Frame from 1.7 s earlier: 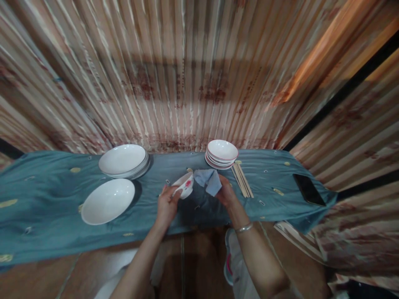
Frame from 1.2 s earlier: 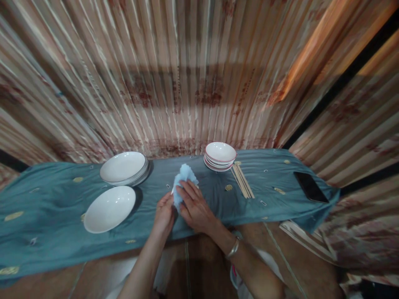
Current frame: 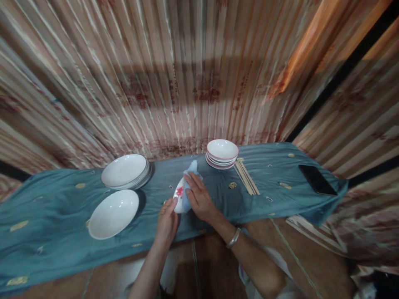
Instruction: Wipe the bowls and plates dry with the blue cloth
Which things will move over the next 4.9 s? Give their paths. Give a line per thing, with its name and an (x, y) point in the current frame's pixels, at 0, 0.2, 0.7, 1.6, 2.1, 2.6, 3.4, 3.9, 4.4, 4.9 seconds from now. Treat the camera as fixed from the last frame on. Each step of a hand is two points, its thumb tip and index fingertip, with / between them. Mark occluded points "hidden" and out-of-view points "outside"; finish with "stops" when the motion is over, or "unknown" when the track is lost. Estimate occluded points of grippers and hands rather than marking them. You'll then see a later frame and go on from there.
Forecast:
white bowl with red flowers: (180, 194) (180, 194) (179, 197) (178, 195) (173, 200) (174, 198) (182, 197) (180, 196) (181, 184) (173, 196)
light blue cloth: (189, 184) (182, 181) (189, 185) (190, 193) (183, 181) (182, 183) (194, 192) (190, 192) (169, 186) (183, 193)
left hand: (179, 197)/(180, 195) (178, 199)/(178, 196) (176, 198)/(175, 197) (170, 199)/(173, 196) (170, 201)/(173, 198) (171, 200)/(173, 199) (169, 200)/(176, 198) (168, 201)/(170, 196) (162, 200)/(165, 199) (162, 198)/(168, 196)
right hand: (187, 191)/(183, 176) (178, 204)/(171, 188) (187, 190)/(184, 176) (190, 192)/(188, 175) (180, 201)/(173, 183) (178, 198)/(176, 180) (191, 182)/(189, 177) (190, 184)/(189, 174) (165, 212)/(157, 196) (181, 191)/(179, 176)

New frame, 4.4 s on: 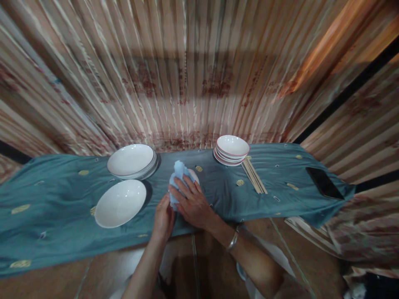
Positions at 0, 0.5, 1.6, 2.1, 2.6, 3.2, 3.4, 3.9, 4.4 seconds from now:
white bowl with red flowers: (191, 177) (182, 189) (191, 187) (184, 191) (179, 194) (187, 188) stops
light blue cloth: (178, 179) (192, 187) (204, 185) (194, 181) (190, 177) (198, 187) (201, 187) stops
left hand: (171, 192)/(174, 191) (172, 190)/(177, 188) (180, 192)/(180, 186) (181, 192)/(183, 190) (181, 192)/(182, 191) (179, 193)/(180, 191) (177, 193)/(178, 191) (177, 190)/(180, 190) (180, 191)/(181, 189)
right hand: (174, 204)/(167, 187) (191, 184)/(189, 169) (205, 175)/(200, 168) (193, 191)/(189, 174) (186, 198)/(181, 181) (200, 179)/(196, 170) (203, 177)/(197, 172) (203, 176)/(197, 173) (203, 178)/(199, 168)

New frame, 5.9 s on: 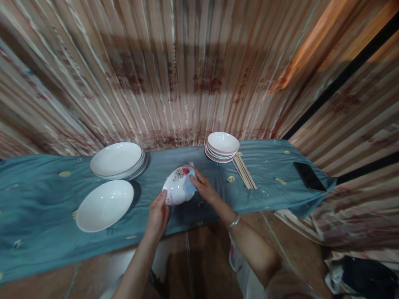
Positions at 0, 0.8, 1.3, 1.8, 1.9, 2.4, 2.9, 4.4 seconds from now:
white bowl with red flowers: (179, 185) (169, 186) (167, 186) (165, 186) (165, 184) (166, 183) (171, 183) (169, 184)
light blue cloth: (190, 184) (187, 188) (184, 186) (179, 189) (176, 188) (177, 180) (181, 181) (176, 201)
left hand: (169, 189)/(171, 189) (156, 187)/(160, 178) (155, 188)/(158, 178) (154, 188)/(157, 178) (155, 188)/(158, 178) (158, 185)/(163, 179) (165, 186)/(168, 181) (156, 188)/(161, 177)
right hand: (189, 175)/(185, 166) (186, 187)/(183, 176) (182, 197)/(182, 180) (180, 206)/(171, 193) (178, 208)/(168, 196) (178, 200)/(169, 188) (182, 191)/(177, 176) (181, 201)/(183, 207)

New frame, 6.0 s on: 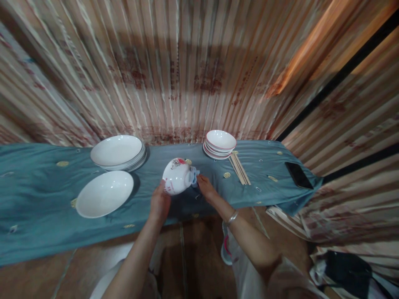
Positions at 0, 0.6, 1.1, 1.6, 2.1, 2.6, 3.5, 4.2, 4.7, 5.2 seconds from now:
white bowl with red flowers: (177, 176) (172, 177) (179, 179) (186, 181) (194, 184) (198, 184) (206, 183) (214, 178) (207, 182) (209, 183)
light blue cloth: (194, 177) (189, 181) (189, 179) (197, 185) (209, 182) (219, 186) (220, 178) (199, 178) (210, 192) (227, 179)
right hand: (194, 174)/(191, 180) (193, 181)/(189, 182) (189, 188)/(184, 179) (199, 186)/(193, 186) (211, 178)/(204, 174) (211, 178)/(213, 181) (220, 172)/(216, 174) (205, 184)/(193, 182) (217, 196)/(210, 200) (231, 176)/(225, 179)

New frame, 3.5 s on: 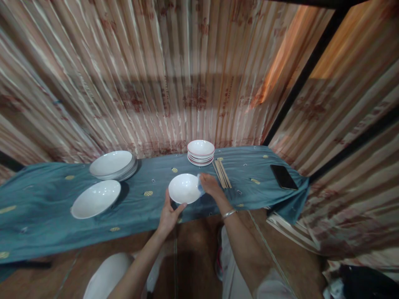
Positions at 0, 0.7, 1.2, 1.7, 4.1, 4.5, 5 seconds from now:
white bowl with red flowers: (185, 189) (191, 183) (185, 187) (187, 188) (201, 146) stops
light blue cloth: (201, 184) (176, 183) (187, 196) (207, 184) (200, 166) (200, 166) (204, 173)
left hand: (186, 202)/(169, 186) (190, 200)/(179, 184) (186, 202)/(175, 185) (186, 200)/(175, 183) (198, 154)/(190, 142) (197, 153)/(190, 142) (195, 159)/(184, 148)
right hand: (201, 178)/(198, 180) (181, 189)/(171, 187) (194, 199)/(187, 203) (210, 181)/(206, 184) (206, 157)/(213, 146) (207, 157)/(214, 148) (209, 162)/(216, 154)

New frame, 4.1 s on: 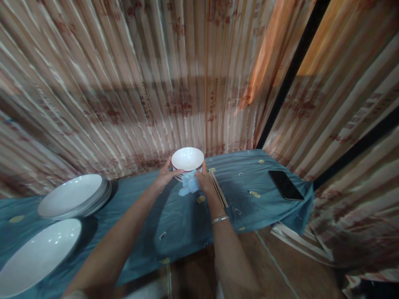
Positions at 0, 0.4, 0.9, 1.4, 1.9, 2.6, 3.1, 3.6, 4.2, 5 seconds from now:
light blue cloth: (190, 184) (189, 184) (194, 192) (161, 227) (101, 281) (78, 289) (139, 256) (182, 232) (178, 199) (159, 207)
plain white deep plate: (41, 255) (41, 255) (41, 255) (41, 255) (41, 255) (39, 264) (104, 232) (148, 216) (155, 216) (156, 216)
left hand: (184, 171)/(175, 155) (183, 169)/(175, 156) (180, 178)/(168, 164) (130, 233)/(124, 217) (13, 282)/outside (24, 291)/(17, 277) (90, 255)/(84, 245) (134, 236)/(132, 223) (140, 231)/(143, 215) (141, 230)/(143, 214)
right hand: (196, 172)/(203, 158) (196, 173)/(203, 160) (199, 179)/(207, 166) (158, 213)/(156, 203) (99, 259)/(100, 238) (76, 268)/(82, 241) (139, 239)/(132, 221) (181, 217)/(172, 216) (180, 195)/(177, 190) (162, 207)/(157, 198)

